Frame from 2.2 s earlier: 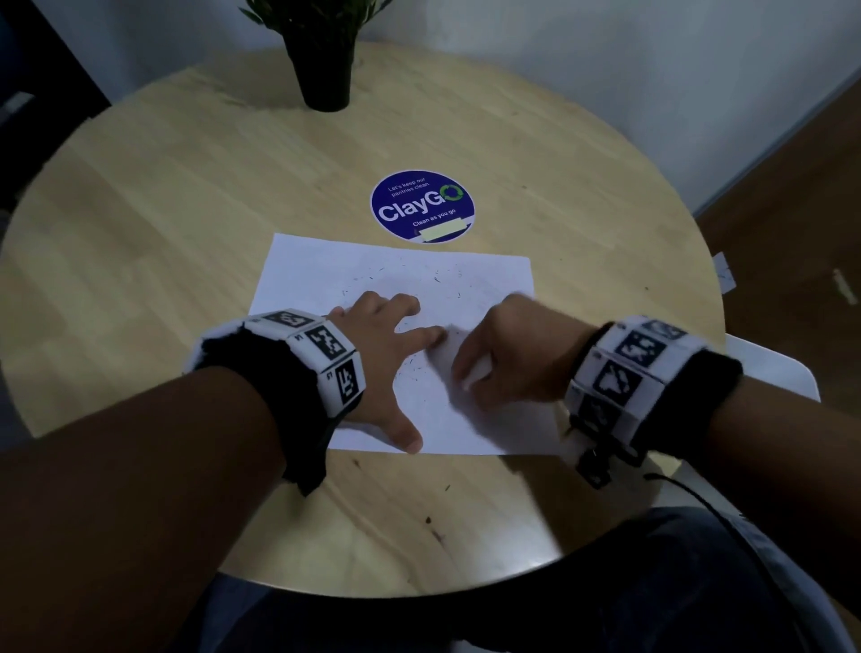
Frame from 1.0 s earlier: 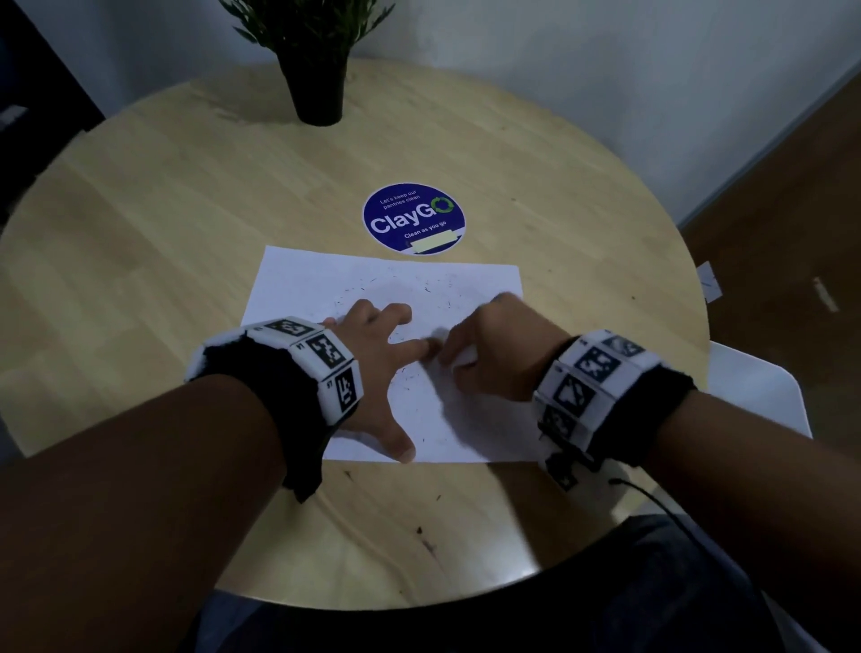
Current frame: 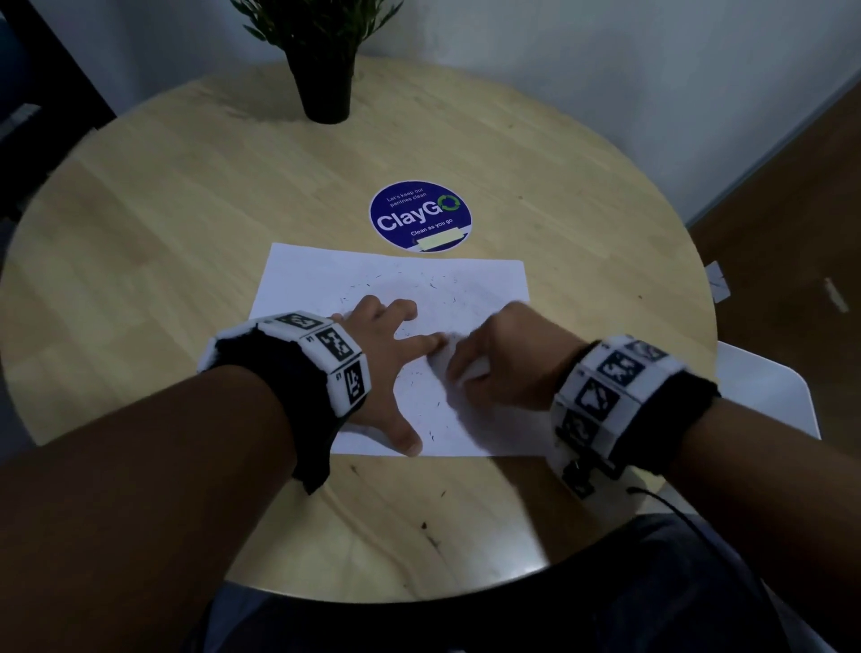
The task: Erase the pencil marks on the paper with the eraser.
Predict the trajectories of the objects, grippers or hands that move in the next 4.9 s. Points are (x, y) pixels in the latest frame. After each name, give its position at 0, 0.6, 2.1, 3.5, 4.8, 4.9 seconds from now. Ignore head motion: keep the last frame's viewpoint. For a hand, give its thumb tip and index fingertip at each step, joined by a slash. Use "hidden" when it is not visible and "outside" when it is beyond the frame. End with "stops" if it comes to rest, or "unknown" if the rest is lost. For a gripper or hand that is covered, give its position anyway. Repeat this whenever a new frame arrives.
white paper sheet: (394, 345) (394, 345) (394, 345) (394, 345) (403, 422) (403, 398)
small white eraser: (474, 372) (472, 391) (477, 396) (468, 407) (507, 354) (515, 339)
left hand: (418, 443)/(446, 329) (425, 435)/(449, 321) (425, 444)/(465, 333) (419, 448)/(437, 333) (454, 399)/(482, 301) (449, 403)/(478, 311)
right hand: (464, 384)/(441, 378) (453, 413)/(436, 399) (474, 412)/(448, 405) (462, 407)/(452, 397) (506, 345)/(495, 343) (512, 330)/(504, 326)

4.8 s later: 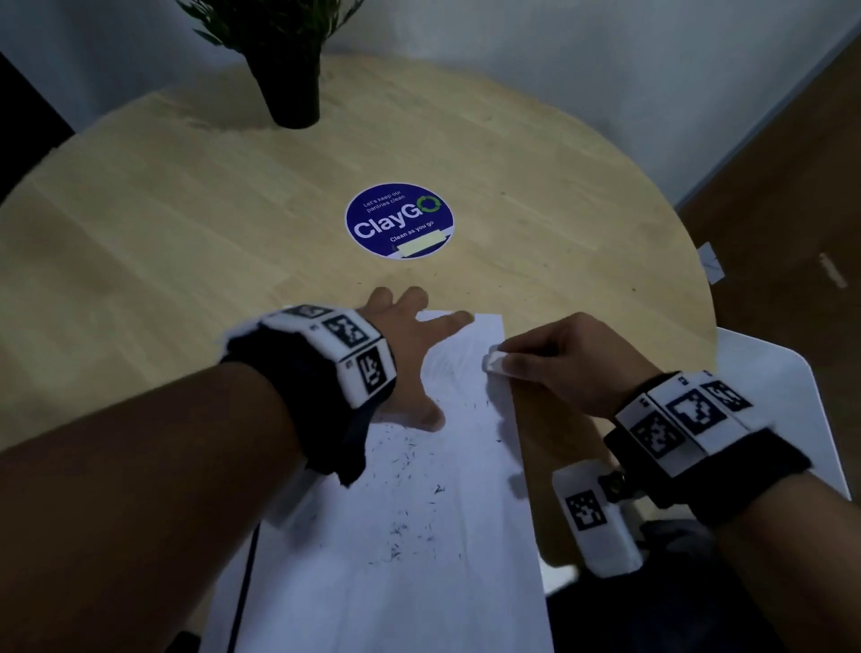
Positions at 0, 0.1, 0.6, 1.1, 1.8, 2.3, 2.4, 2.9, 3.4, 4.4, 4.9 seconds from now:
white paper sheet: (379, 464) (378, 437) stops
small white eraser: (498, 362) (505, 346) (506, 357) (494, 382) (520, 333) (499, 372) (514, 333) (490, 371) (497, 369) (487, 365) (464, 394)
left hand: (444, 414)/(468, 307) (440, 419)/(465, 317) (433, 426)/(455, 325) (431, 432)/(455, 329) (431, 431)/(456, 330) (424, 430)/(460, 332) (424, 429)/(460, 331) (423, 431)/(464, 333) (422, 431)/(456, 328) (428, 431)/(460, 327) (432, 428)/(459, 322)
right hand: (495, 353)/(485, 351) (501, 337)/(493, 332) (504, 365)/(499, 357) (474, 396)/(505, 394) (505, 344)/(527, 348) (486, 390)/(525, 380) (506, 343)/(538, 343) (475, 386)/(514, 376) (484, 383)/(510, 382) (472, 376)/(498, 374) (449, 397)/(468, 405)

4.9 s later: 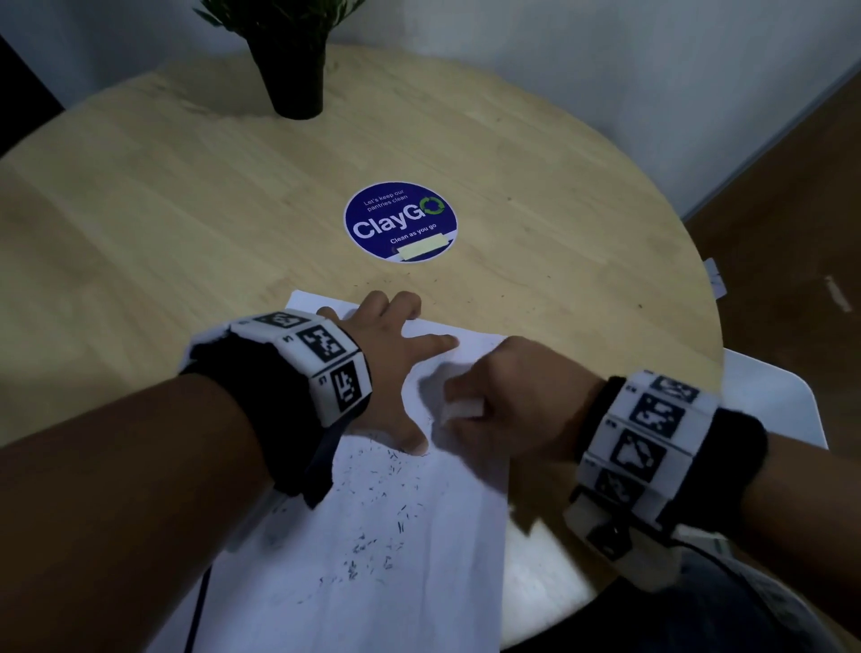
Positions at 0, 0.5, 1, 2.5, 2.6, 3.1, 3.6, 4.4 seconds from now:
white paper sheet: (358, 462) (358, 462) (358, 462) (383, 462) (396, 459) (407, 456) (407, 456) (483, 433)
small white eraser: (461, 409) (484, 371) (480, 348) (452, 389) (474, 346) (445, 367) (436, 370) (441, 351)
left hand: (426, 443)/(459, 332) (433, 438)/(458, 327) (434, 437)/(461, 331) (391, 436)/(400, 314) (402, 432)/(399, 309) (403, 432)/(397, 311) (412, 432)/(414, 315) (320, 423)/(385, 310)
right hand: (446, 412)/(465, 421) (462, 384)/(504, 387) (462, 361)/(490, 367) (437, 395)/(480, 389) (459, 354)/(499, 351) (440, 368)/(477, 367) (418, 379)/(437, 379) (444, 350)/(459, 353)

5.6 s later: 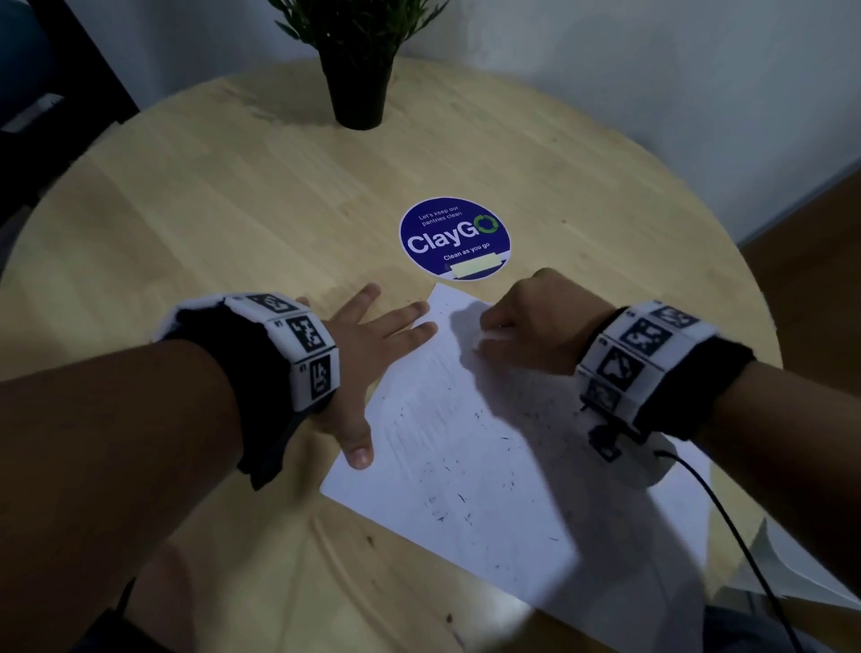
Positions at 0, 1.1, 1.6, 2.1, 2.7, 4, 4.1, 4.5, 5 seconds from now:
small white eraser: (495, 335) (485, 391) (475, 415) (468, 438) (456, 450) (464, 439) (497, 371) (505, 340) (498, 382)
left hand: (350, 469)/(424, 326) (390, 453)/(445, 301) (358, 455)/(426, 331) (365, 452)/(428, 327) (365, 452)/(428, 328) (365, 452)/(428, 328) (366, 453)/(429, 327) (370, 453)/(432, 325) (408, 402)/(416, 314)
right hand: (477, 340)/(520, 340) (470, 394)/(501, 394) (453, 416)/(508, 419) (440, 438)/(495, 440) (433, 448)/(474, 453) (439, 449)/(476, 446) (476, 376)/(505, 382) (497, 343)/(524, 360) (500, 390)/(488, 376)

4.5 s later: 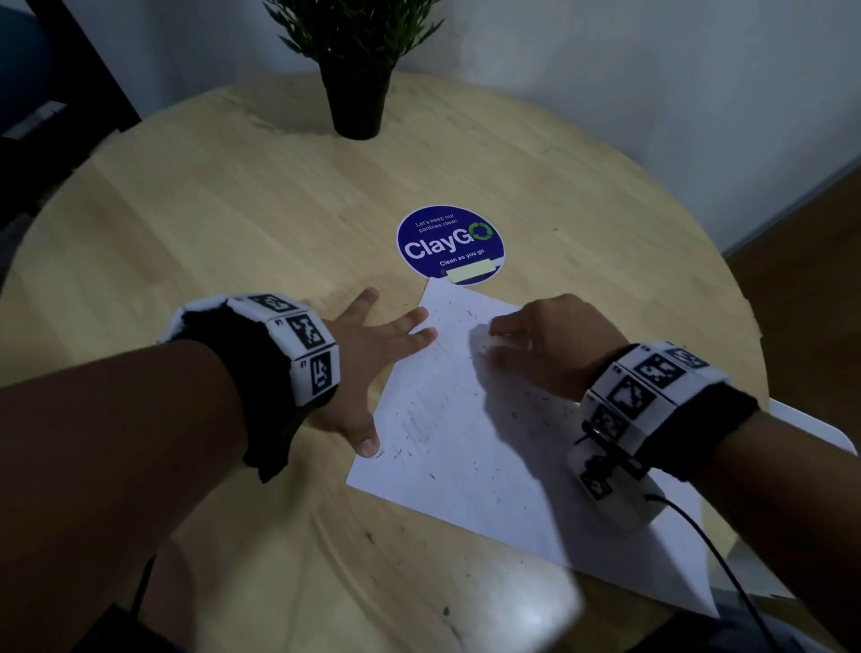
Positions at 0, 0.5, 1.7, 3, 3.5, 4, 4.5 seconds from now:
white paper sheet: (531, 432) (515, 444) (517, 425) stops
small white eraser: (499, 342) (493, 383) (418, 348) (440, 313) (443, 312) (435, 329) (446, 371)
left hand: (368, 453)/(429, 328) (406, 402)/(413, 317) (396, 427)/(405, 313) (399, 425)/(405, 308) stops
right hand: (491, 346)/(518, 361) (495, 390)/(483, 377) (404, 349)/(439, 352) (428, 318)/(464, 325) (430, 315)/(464, 321) (416, 327)/(457, 334) (428, 377)/(464, 376)

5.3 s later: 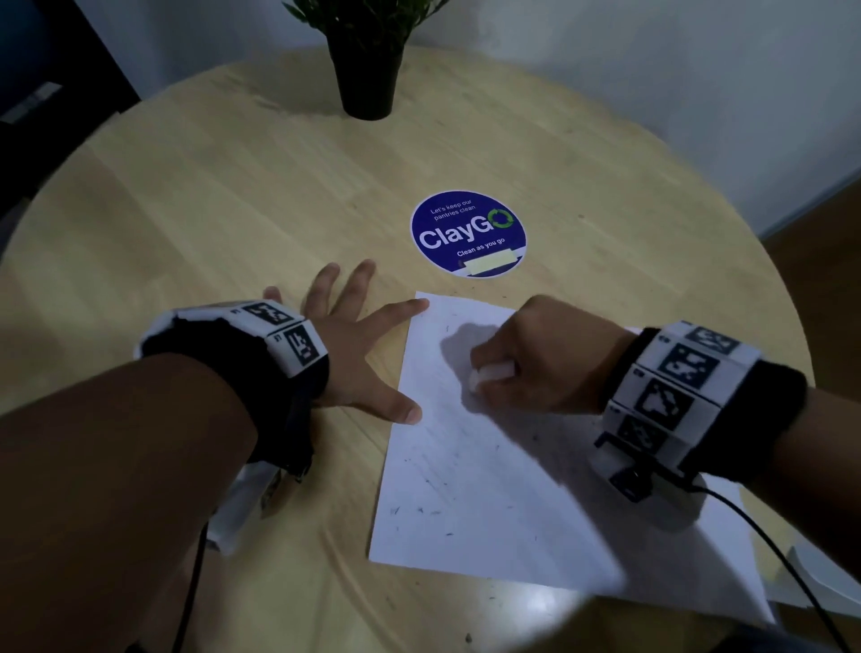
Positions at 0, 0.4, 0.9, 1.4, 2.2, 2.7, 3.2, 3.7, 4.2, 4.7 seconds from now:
small white eraser: (491, 374) (499, 356) (472, 381) (454, 369) (460, 328) (458, 338) (454, 384) (473, 352) (490, 362) (498, 346)
right hand: (470, 381)/(513, 376) (478, 366)/(511, 364) (449, 396)/(476, 395) (435, 379)/(476, 376) (440, 339)/(466, 341) (434, 357)/(455, 356) (430, 400)/(443, 396) (446, 368)/(465, 363) (463, 379)/(473, 376) (496, 342)/(510, 359)

